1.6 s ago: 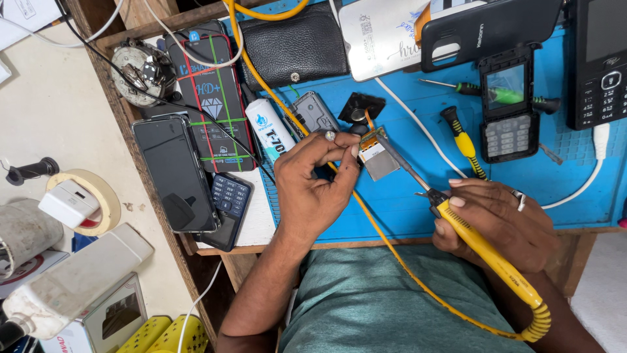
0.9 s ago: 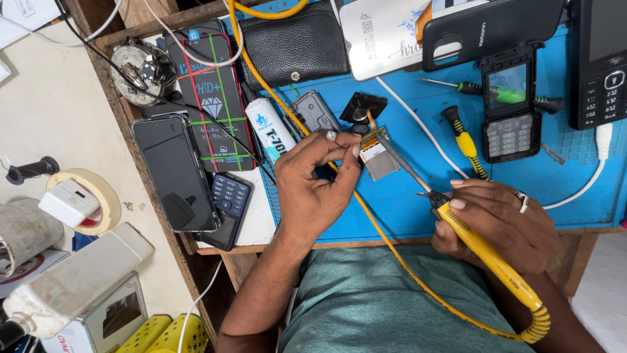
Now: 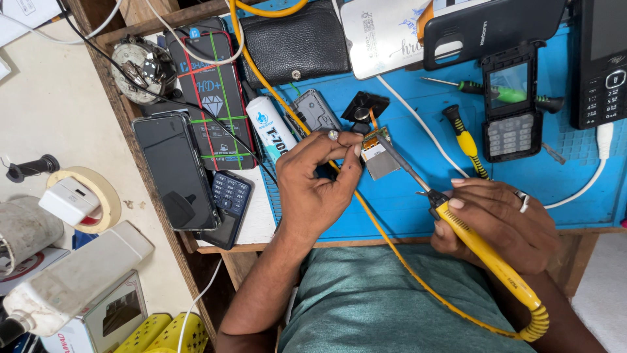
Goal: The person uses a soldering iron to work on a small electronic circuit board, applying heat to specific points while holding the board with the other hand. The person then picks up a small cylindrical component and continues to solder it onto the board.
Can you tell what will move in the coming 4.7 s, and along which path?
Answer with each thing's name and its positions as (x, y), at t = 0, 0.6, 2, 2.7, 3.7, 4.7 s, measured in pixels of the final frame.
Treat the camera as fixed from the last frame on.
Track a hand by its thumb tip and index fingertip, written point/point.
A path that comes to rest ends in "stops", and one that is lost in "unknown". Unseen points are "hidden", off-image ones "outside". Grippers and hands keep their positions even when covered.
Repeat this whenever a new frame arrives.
yellow soldering iron: (468, 237) (505, 238) (502, 257) (496, 254) stops
small circuit board with silver display panel: (378, 155) (377, 168) (385, 171) (387, 170) (391, 177) (393, 178)
small black plastic phone part: (366, 106) (381, 116) (430, 152) stops
small round speaker: (361, 114) (373, 118) (389, 129) stops
left hand: (354, 149)/(356, 140) (361, 153)/(366, 138) (389, 194)/(373, 157) (387, 192)/(376, 157) (406, 190)/(395, 155) (403, 191)/(397, 160)
right hand: (435, 211)/(454, 202) (469, 230)/(508, 214) (474, 239)/(485, 228) (469, 237)/(482, 225) stops

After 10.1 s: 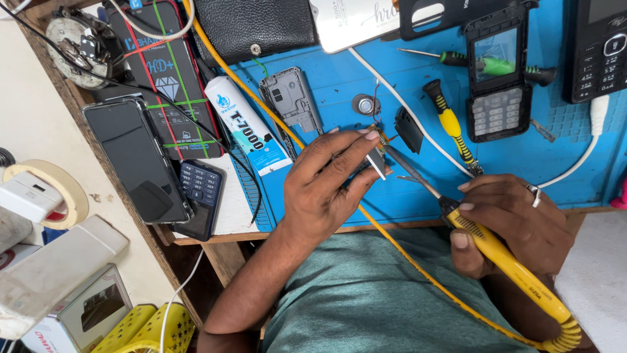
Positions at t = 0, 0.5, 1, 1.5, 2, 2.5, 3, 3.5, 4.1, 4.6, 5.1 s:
right hand: (456, 219)/(466, 211) (457, 216)/(468, 207) (461, 216)/(477, 203) (457, 210)/(474, 198) (454, 215)/(465, 203) (452, 213)/(467, 201) (447, 214)/(463, 201) (448, 214)/(465, 202) (450, 216)/(466, 201) (446, 214)/(464, 202) (453, 216)/(470, 203)

